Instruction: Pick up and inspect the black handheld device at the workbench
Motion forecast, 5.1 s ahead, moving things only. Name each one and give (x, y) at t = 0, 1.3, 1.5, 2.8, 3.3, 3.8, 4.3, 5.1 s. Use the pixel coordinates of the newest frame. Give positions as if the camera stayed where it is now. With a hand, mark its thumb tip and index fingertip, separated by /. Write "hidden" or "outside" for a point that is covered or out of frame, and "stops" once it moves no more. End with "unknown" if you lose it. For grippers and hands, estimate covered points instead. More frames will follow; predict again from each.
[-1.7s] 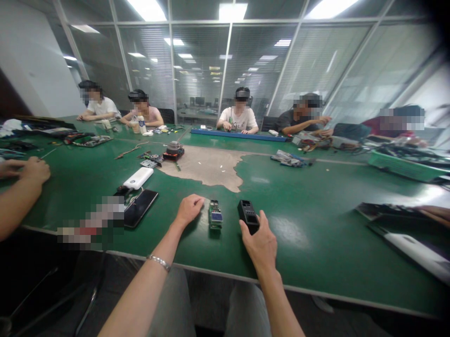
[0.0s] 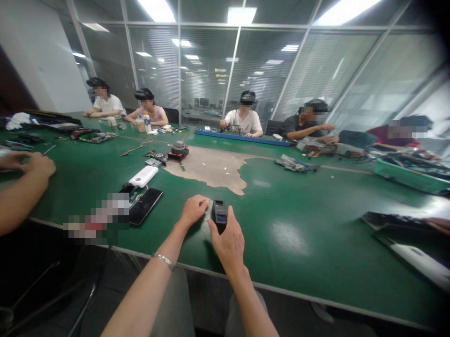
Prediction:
black handheld device casing: (220, 214) (244, 216) (243, 217) (228, 211) (222, 211) (221, 215) (221, 213) (246, 211)
right hand: (214, 221)/(232, 207) (242, 222)/(255, 213) (239, 224)/(253, 213) (226, 213)/(242, 202) (220, 214)/(235, 202) (216, 223)/(233, 208) (217, 219)/(233, 206) (243, 217)/(260, 206)

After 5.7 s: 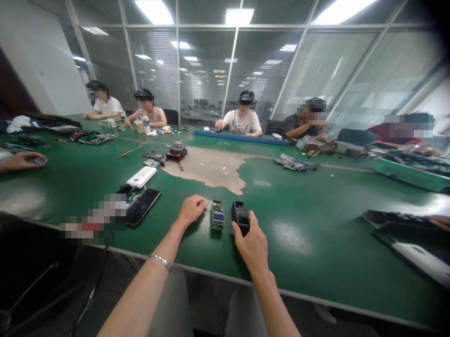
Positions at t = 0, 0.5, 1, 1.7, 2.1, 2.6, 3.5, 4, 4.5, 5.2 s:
black handheld device casing: (241, 216) (242, 216) (242, 217) (217, 208) (215, 212) (217, 211) (217, 210) (237, 202) (240, 213) (241, 214)
right hand: (237, 223)/(252, 211) (235, 223)/(255, 211) (239, 220)/(257, 210) (215, 211)/(232, 198) (211, 219)/(229, 203) (213, 217)/(228, 203) (212, 217)/(226, 205) (232, 210)/(247, 199) (237, 218)/(250, 208) (236, 218)/(254, 208)

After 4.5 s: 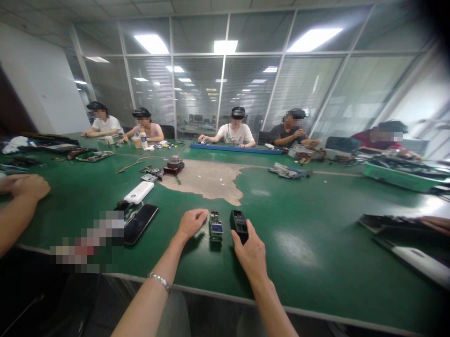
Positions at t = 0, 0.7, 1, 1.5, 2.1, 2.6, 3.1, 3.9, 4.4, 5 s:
black handheld device casing: (239, 226) (239, 226) (240, 226) (226, 218) (216, 220) (215, 225) (215, 223) (215, 222) (241, 214) (241, 226)
right hand: (236, 231)/(248, 220) (235, 231)/(252, 220) (236, 232)/(249, 221) (225, 222)/(239, 211) (213, 223)/(228, 210) (211, 234)/(226, 216) (211, 229)/(226, 214) (211, 229)/(224, 218) (236, 221)/(250, 209) (237, 231)/(250, 221)

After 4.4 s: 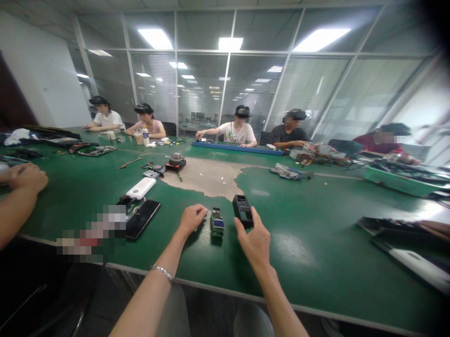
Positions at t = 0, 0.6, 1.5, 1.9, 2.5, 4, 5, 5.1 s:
black handheld device casing: (243, 212) (242, 223) (240, 224) (230, 215) (218, 216) (222, 214) (242, 225) (242, 225)
right hand: (238, 219)/(251, 207) (238, 228)/(251, 218) (238, 230)/(249, 220) (230, 221)/(241, 209) (215, 220)/(228, 207) (218, 219)/(233, 205) (236, 231)/(253, 219) (237, 231)/(252, 219)

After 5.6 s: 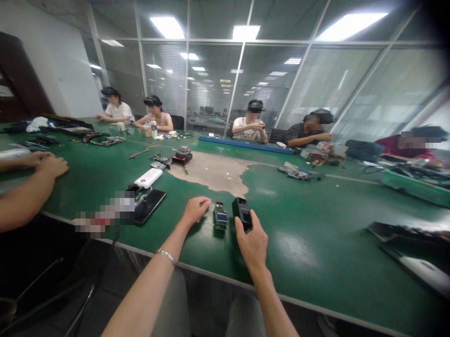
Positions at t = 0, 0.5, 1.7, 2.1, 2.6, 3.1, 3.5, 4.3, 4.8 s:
black handheld device casing: (243, 213) (220, 209) (220, 213) (220, 212) (239, 203) (244, 217) (242, 218) (242, 218) (234, 208)
right hand: (239, 219)/(251, 210) (218, 213)/(230, 203) (214, 220)/(229, 209) (216, 218)/(228, 209) (235, 208)/(245, 198) (241, 221)/(252, 213) (238, 224)/(250, 214) (238, 222)/(252, 212) (234, 211)/(242, 202)

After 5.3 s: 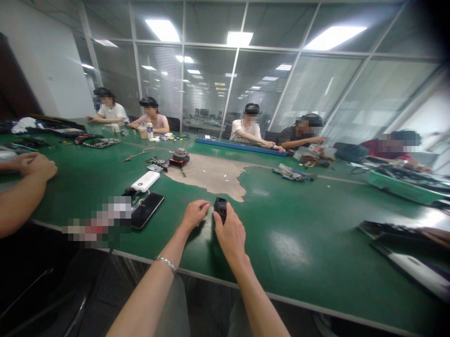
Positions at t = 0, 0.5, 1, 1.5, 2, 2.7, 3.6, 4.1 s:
black handheld device casing: (221, 211) (220, 216) (221, 216) (221, 215) (231, 206) (242, 220) (243, 220) (231, 210)
right hand: (219, 213)/(228, 203) (216, 223)/(228, 209) (216, 219)/(226, 208) (216, 220)/(233, 207) (227, 209)/(244, 198) (239, 223)/(254, 214) (239, 226)/(253, 216) (231, 212)/(243, 201)

